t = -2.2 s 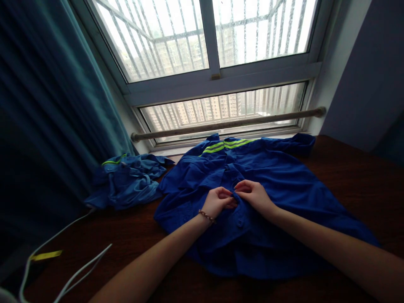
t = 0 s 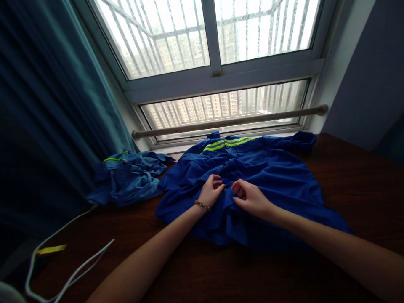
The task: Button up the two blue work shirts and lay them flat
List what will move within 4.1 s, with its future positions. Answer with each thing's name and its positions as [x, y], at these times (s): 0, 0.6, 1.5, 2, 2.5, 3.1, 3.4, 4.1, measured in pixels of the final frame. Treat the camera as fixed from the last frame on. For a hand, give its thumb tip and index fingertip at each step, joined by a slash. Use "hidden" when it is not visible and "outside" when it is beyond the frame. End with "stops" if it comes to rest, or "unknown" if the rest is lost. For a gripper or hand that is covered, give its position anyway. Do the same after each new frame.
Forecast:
left hand: [226, 185]/[222, 180] [232, 200]/[225, 190] [229, 198]/[227, 195] [226, 197]/[228, 194] [237, 199]/[231, 194] [234, 193]/[231, 190] [234, 193]/[230, 190] [237, 192]/[230, 194]
right hand: [236, 198]/[232, 191] [235, 203]/[230, 187] [252, 172]/[253, 172] [235, 197]/[236, 198] [232, 196]/[231, 198] [239, 183]/[243, 193] [239, 182]/[244, 194] [234, 196]/[237, 196]

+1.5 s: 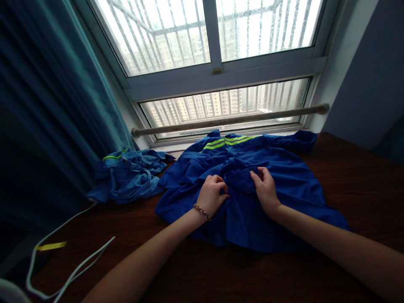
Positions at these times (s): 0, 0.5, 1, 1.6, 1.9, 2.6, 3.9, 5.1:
royal blue work shirt with neon stripes: [240, 188] [240, 188] [240, 188] [240, 188] [240, 188] [240, 188] [240, 188] [247, 202]
left hand: [229, 197]/[227, 194] [226, 196]/[228, 193] [237, 197]/[231, 192] [234, 191]/[231, 189] [234, 191]/[230, 188] [237, 190]/[230, 192] [234, 195]/[227, 188] [132, 256]/[143, 250]
right hand: [252, 171]/[253, 170] [235, 196]/[236, 197] [232, 194]/[231, 196] [239, 182]/[243, 191] [239, 181]/[244, 192] [233, 194]/[237, 195] [234, 189]/[241, 198] unknown

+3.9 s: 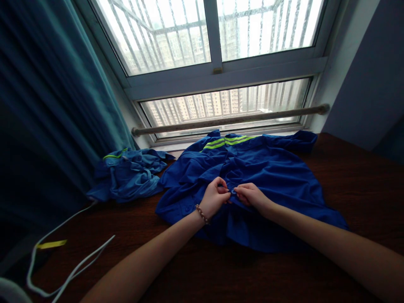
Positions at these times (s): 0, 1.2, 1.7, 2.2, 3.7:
royal blue work shirt with neon stripes: [240, 188] [246, 202] [254, 210] [265, 224] [245, 199]
left hand: [233, 194]/[227, 187] [131, 254]/[143, 248] unknown

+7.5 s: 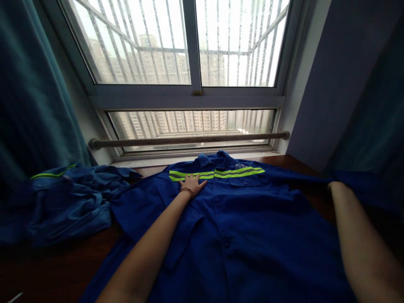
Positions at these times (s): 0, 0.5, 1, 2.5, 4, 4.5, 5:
royal blue work shirt with neon stripes: [226, 229] [225, 229] [225, 230] [226, 229] [223, 232] [214, 235] [220, 231]
left hand: [207, 181]/[200, 175] [216, 172]/[229, 179] [215, 182]/[213, 169] [185, 180]/[191, 178] [168, 182]/[170, 183] [151, 158]/[153, 158] [137, 152]/[133, 137]

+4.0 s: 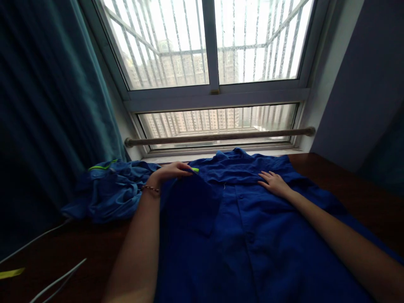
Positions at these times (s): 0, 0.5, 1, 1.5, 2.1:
left hand: [192, 175]/[194, 177] [180, 153]/[181, 153] [168, 147]/[163, 135] [211, 183]/[203, 174] [190, 171]/[189, 175]
right hand: [259, 183]/[259, 174] [222, 183]/[229, 157] [253, 124]/[254, 129] [281, 163]/[288, 159] [287, 158]/[288, 160]

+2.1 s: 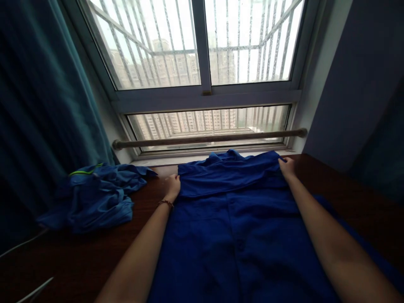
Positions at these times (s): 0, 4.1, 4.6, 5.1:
royal blue work shirt with neon stripes: [238, 226] [223, 276] [219, 281] [227, 278]
right hand: [279, 160]/[280, 162] outside/[306, 297] outside outside

